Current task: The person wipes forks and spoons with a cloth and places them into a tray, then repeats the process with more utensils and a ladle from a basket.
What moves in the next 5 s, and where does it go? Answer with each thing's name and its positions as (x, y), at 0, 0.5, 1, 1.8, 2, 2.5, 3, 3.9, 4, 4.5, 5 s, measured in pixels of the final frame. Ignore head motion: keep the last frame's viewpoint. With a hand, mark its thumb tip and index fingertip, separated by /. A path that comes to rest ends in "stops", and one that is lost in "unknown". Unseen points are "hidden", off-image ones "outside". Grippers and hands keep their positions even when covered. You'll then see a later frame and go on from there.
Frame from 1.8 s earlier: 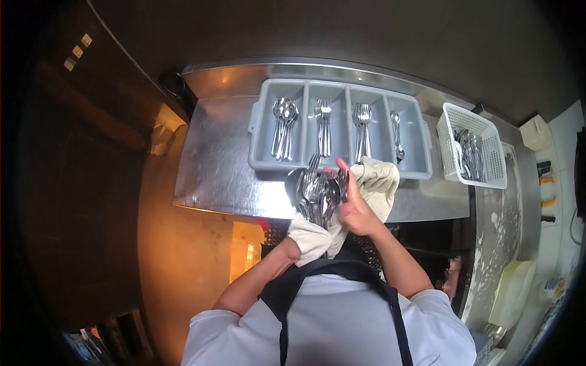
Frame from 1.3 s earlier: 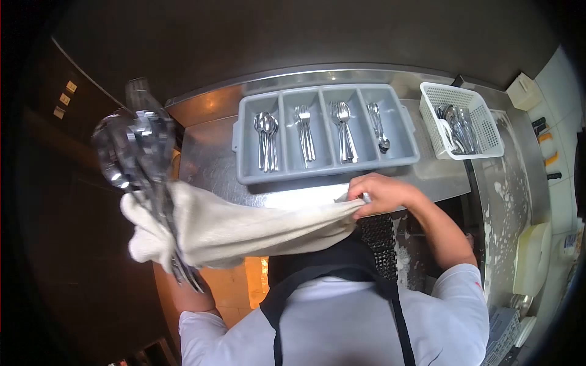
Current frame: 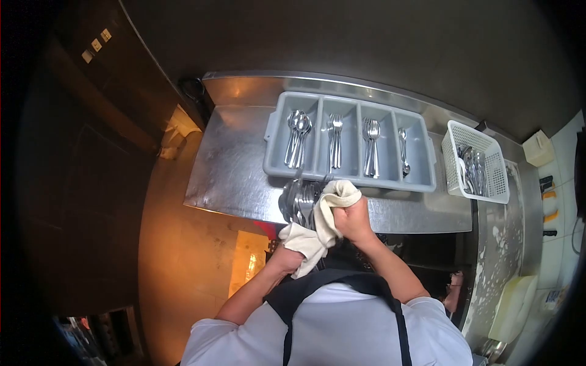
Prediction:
cream cloth: (322, 222) (337, 214) (337, 210) (305, 215) (303, 211) (299, 211) (310, 213) (323, 213) (327, 207) (310, 220) (318, 218)
bunch of forks and spoons: (300, 203) (316, 198) (308, 191) (279, 189) (269, 189) (268, 194) (282, 197) (292, 199) (285, 197) (290, 191) (292, 191)
steel spoon: hidden hidden (345, 194) (323, 156) (305, 152) (298, 136) stops
steel fork: hidden hidden hidden hidden hidden hidden hidden (322, 201) (320, 195) (331, 166) (335, 154)
left hand: (318, 243)/(321, 238) (328, 243)/(330, 232) (336, 233)/(335, 224) (313, 220)/(309, 211) (299, 219)/(299, 211) (300, 228)/(299, 225) (305, 229)/(306, 226) (310, 236)/(312, 228) (308, 234)/(310, 226) (317, 228)/(313, 218) (310, 220)/(315, 215)
right hand: (331, 200)/(328, 195) (351, 183)/(347, 176) (351, 168)/(347, 168) (309, 200)/(304, 195) (304, 171)/(295, 173) (300, 190)/(295, 175) (317, 176)/(312, 172) (337, 164)/(335, 159) (357, 149)/(357, 147) (312, 201)/(309, 200) (333, 175)/(326, 177)

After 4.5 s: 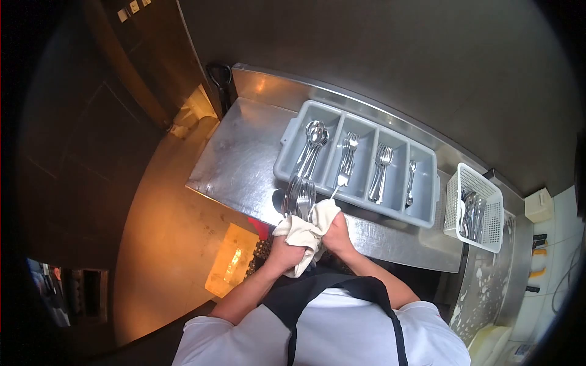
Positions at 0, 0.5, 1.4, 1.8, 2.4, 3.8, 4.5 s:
cream cloth: (309, 231) (317, 230) (315, 233) (315, 233) (311, 232) (330, 230) (335, 236)
bunch of forks and spoons: (296, 199) (299, 199) (302, 208) (298, 205) (301, 198) (325, 198) (330, 202)
steel fork: (341, 183) (347, 173) hidden hidden hidden hidden hidden
steel fork: hidden hidden hidden hidden hidden (377, 190) (387, 179)
left hand: (314, 239)/(312, 230) (309, 231)/(315, 227) (314, 245)/(315, 237) (311, 243)/(313, 234) (316, 236)/(317, 229) (335, 240)/(337, 232) (342, 240)/(348, 239)
right hand: (315, 213)/(313, 211) (341, 193)/(333, 193) (337, 199)/(332, 196) (331, 209)/(329, 202) (330, 209)/(321, 209) (351, 208)/(341, 209) (348, 221)/(345, 208)

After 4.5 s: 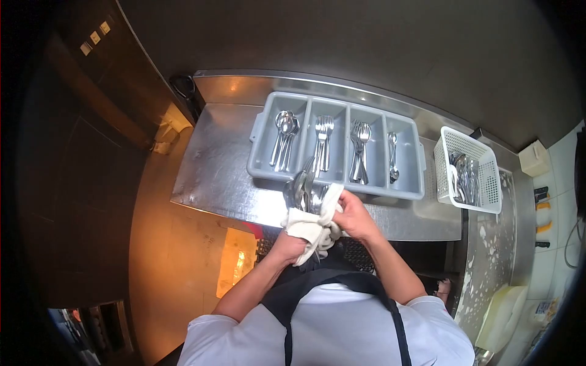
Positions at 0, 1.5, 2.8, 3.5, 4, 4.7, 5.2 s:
cream cloth: (316, 225) (295, 223) (297, 228) (349, 225) (337, 242) (337, 222) (334, 228)
bunch of forks and spoons: (304, 192) (279, 195) (287, 199) (269, 180) (254, 174) (308, 203) (312, 197)
steel fork: hidden hidden hidden hidden hidden (349, 194) (359, 178)
left hand: (323, 229)/(329, 226) (299, 226)/(301, 219) (303, 237)/(303, 229) (269, 208)/(282, 203) (256, 204)/(269, 196) (319, 240)/(318, 231) (323, 230)/(325, 227)
right hand: (326, 208)/(322, 195) (305, 194)/(298, 198) (306, 196)/(304, 188) (372, 209)/(376, 192) (380, 241)/(377, 224) (351, 193)/(365, 173) (338, 218)/(337, 211)

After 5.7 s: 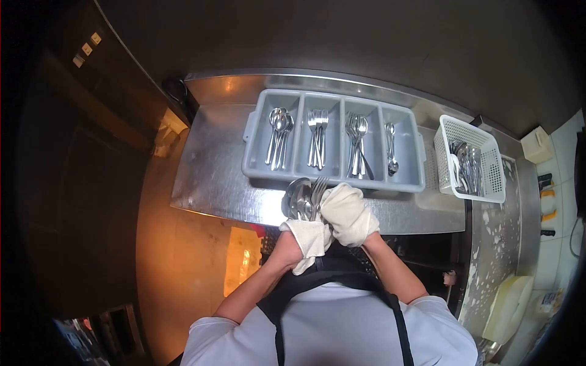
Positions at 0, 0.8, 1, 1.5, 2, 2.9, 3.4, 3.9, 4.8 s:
cream cloth: (330, 224) (328, 218) (328, 215) (331, 226) (301, 221) (308, 215) (318, 215) (330, 224) (331, 222)
bunch of forks and spoons: (303, 199) (299, 198) (294, 200) (303, 196) (271, 202) (281, 208) (288, 207) (305, 196) (290, 203)
steel spoon: hidden (321, 209) (329, 187) (351, 173) (294, 161) hidden hidden hidden hidden
large steel spoon: hidden hidden hidden hidden hidden hidden (316, 202) (351, 169) (359, 165)
left hand: (320, 233)/(322, 227) (317, 230)/(316, 225) (312, 230)/(313, 225) (321, 229)/(322, 224) (293, 232)/(292, 227) (303, 230)/(300, 225) (308, 244)/(307, 232) (321, 229)/(325, 221) (313, 237)/(316, 231)
right hand: (333, 218)/(332, 204) (328, 198)/(328, 186) (343, 177)/(349, 166) (316, 215)/(321, 212) (300, 204)/(303, 200) (293, 193)/(297, 181) (322, 186)/(325, 170) (324, 211)/(325, 202) (330, 204)/(336, 198)

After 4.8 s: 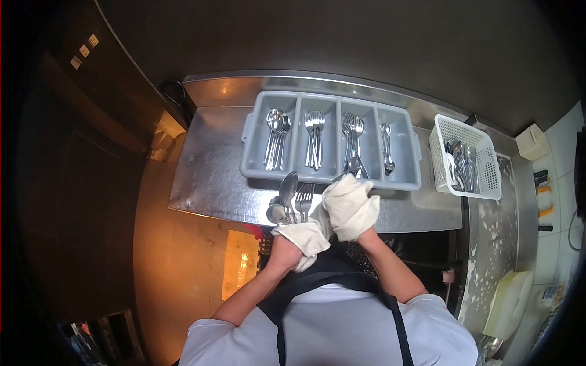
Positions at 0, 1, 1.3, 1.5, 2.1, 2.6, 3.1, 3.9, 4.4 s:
cream cloth: (330, 220) (350, 211) (347, 218) (337, 223) (322, 216) (333, 227) (342, 202) (354, 207) (353, 204)
bunch of forks and spoons: (289, 202) (296, 193) (313, 196) (307, 190) (283, 196) (295, 193) (306, 179) (311, 181) (312, 180)
steel fork: hidden (335, 194) (367, 170) (355, 172) (359, 140) (359, 140) hidden hidden hidden
steel ladle: hidden (298, 178) (314, 181) (306, 176) (279, 184) (297, 178) (306, 162) (310, 165) (312, 162)
left hand: (313, 235)/(315, 229) (318, 229)/(319, 222) (329, 235)/(330, 226) (326, 226)/(328, 220) (307, 230)/(307, 222) (308, 225)/(315, 223) (325, 212)/(326, 205) (334, 215)/(337, 208) (335, 216)/(338, 209)
right hand: (328, 202)/(334, 196) (345, 201)/(351, 186) (343, 208)/(344, 194) (341, 211)/(339, 201) (316, 192)/(321, 188) (348, 196)/(342, 216) (350, 169)/(354, 170) (363, 179)/(367, 176) (360, 159)/(361, 163)

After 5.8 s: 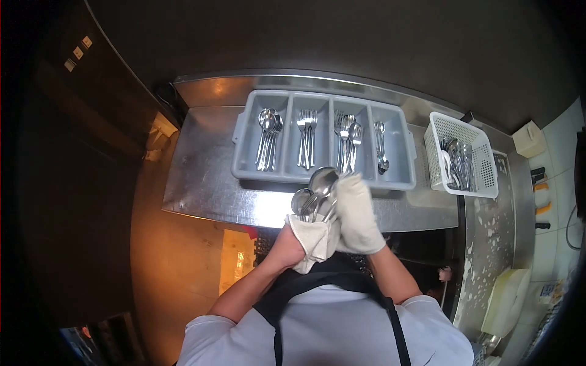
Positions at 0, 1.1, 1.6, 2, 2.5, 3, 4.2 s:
cream cloth: (337, 229) (334, 216) (347, 218) (360, 215) (363, 206) (370, 210) (279, 213)
bunch of forks and spoons: (314, 199) (307, 203) (325, 206) (338, 193) (321, 217) (339, 209) (252, 195)
steel ladle: (323, 181) (332, 184) (346, 187) (379, 166) (379, 138) (375, 134) (342, 137)
left hand: (324, 229)/(324, 223) (315, 225)/(315, 220) (330, 232)/(332, 227) (349, 216)/(350, 214) (341, 235)/(339, 228) (353, 227)/(351, 221) (268, 217)/(270, 215)
right hand: (347, 180)/(344, 180) (332, 189)/(337, 191) (354, 184)/(347, 186) (361, 192)/(363, 190) (365, 189)/(364, 182) (358, 193)/(366, 191) (281, 197)/(283, 191)

